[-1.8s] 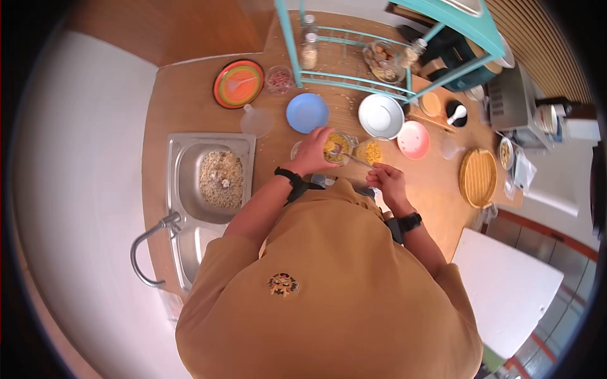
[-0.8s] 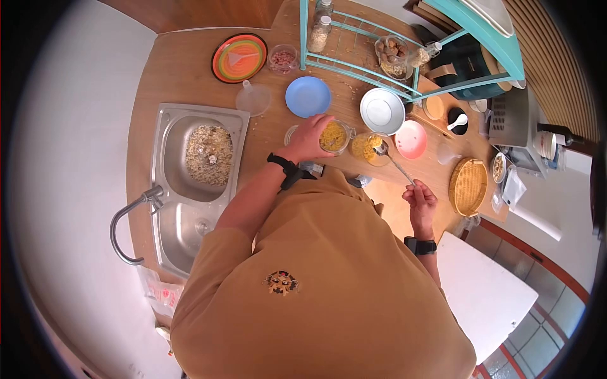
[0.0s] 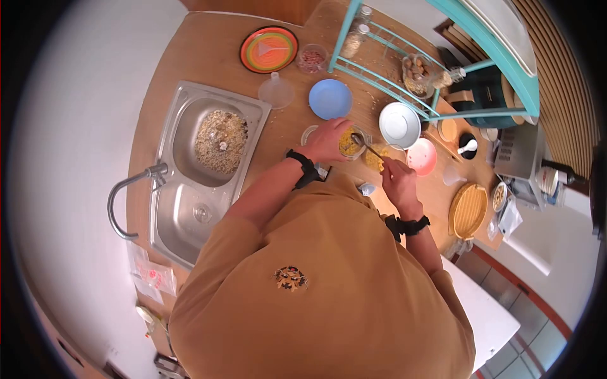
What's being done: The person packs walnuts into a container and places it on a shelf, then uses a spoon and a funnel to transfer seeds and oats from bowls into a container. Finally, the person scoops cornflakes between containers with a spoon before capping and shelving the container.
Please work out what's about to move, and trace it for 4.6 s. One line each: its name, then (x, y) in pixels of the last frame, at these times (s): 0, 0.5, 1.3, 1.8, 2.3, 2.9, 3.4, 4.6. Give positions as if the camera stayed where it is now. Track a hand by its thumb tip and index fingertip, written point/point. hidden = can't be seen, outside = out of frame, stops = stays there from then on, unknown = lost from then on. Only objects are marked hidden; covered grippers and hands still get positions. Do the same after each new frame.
long metal spoon: (373, 151) (350, 146) (364, 152) (381, 160) (412, 184) (425, 166) (407, 140) (405, 140)
round glass jar lid: (311, 135) (311, 135) (311, 135) (311, 135) (311, 144) (308, 138) (339, 137) (347, 141)
left hand: (348, 156)/(352, 124) (344, 156)/(344, 123) (348, 156)/(346, 122) (346, 158)/(346, 121) (322, 163)/(320, 126) (320, 158)/(322, 124) (349, 156)/(373, 129) (360, 160)/(372, 133)
right hand: (389, 167)/(385, 159) (364, 154)/(358, 149) (383, 167)/(379, 162) (400, 182)/(396, 175) (423, 209)/(423, 199) (433, 189)/(432, 184) (419, 159)/(416, 155) (412, 185)/(414, 183)

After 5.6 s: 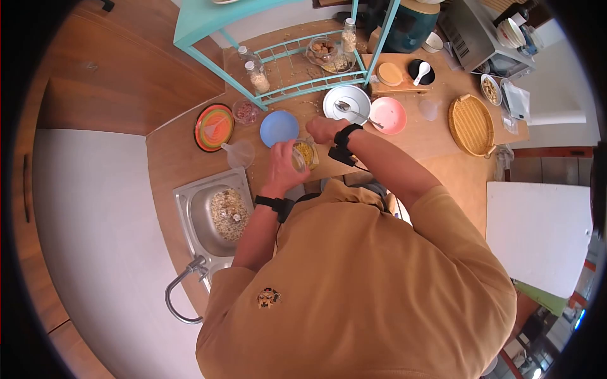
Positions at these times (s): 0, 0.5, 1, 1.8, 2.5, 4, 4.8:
right hand: (318, 135)/(315, 133) (317, 134)/(317, 130) (311, 130)/(314, 130) (308, 135)/(309, 135) (317, 132)/(321, 124) (318, 139)/(325, 124) (314, 106)/(316, 97)

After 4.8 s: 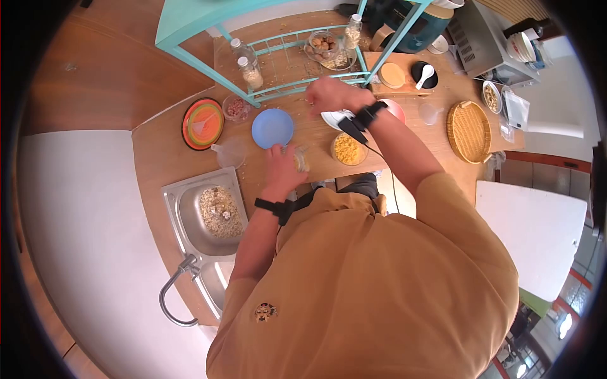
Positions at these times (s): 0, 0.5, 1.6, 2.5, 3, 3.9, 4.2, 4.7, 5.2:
glass jar of cornflakes: (297, 162) (265, 166) (261, 170) stops
round glass jar lid: (289, 163) (256, 164) (250, 172) stops
clear round container of cornflakes: (349, 149) (349, 149) (349, 149) (349, 149) (351, 152) (349, 148) (326, 102) (286, 51) (283, 53)
round orange lid: (393, 75) (393, 75) (391, 74) (375, 150) (355, 149) (351, 147) (320, 88) (285, 32) (283, 36)
left hand: (304, 171)/(295, 147) (273, 178)/(260, 155) (295, 180)/(281, 159) (366, 173)/(364, 134) (356, 165)/(360, 135) (355, 165)/(358, 129) (333, 112)/(321, 62) (304, 49)/(285, 20) (301, 50)/(285, 23)
right hand: (313, 112)/(316, 101) (362, 154)/(372, 149) (386, 81)/(401, 61) (392, 146)/(377, 135) (359, 144)/(366, 135) (373, 143)/(371, 137) (397, 152)/(395, 147) (421, 176)/(416, 175) (423, 193)/(420, 192)

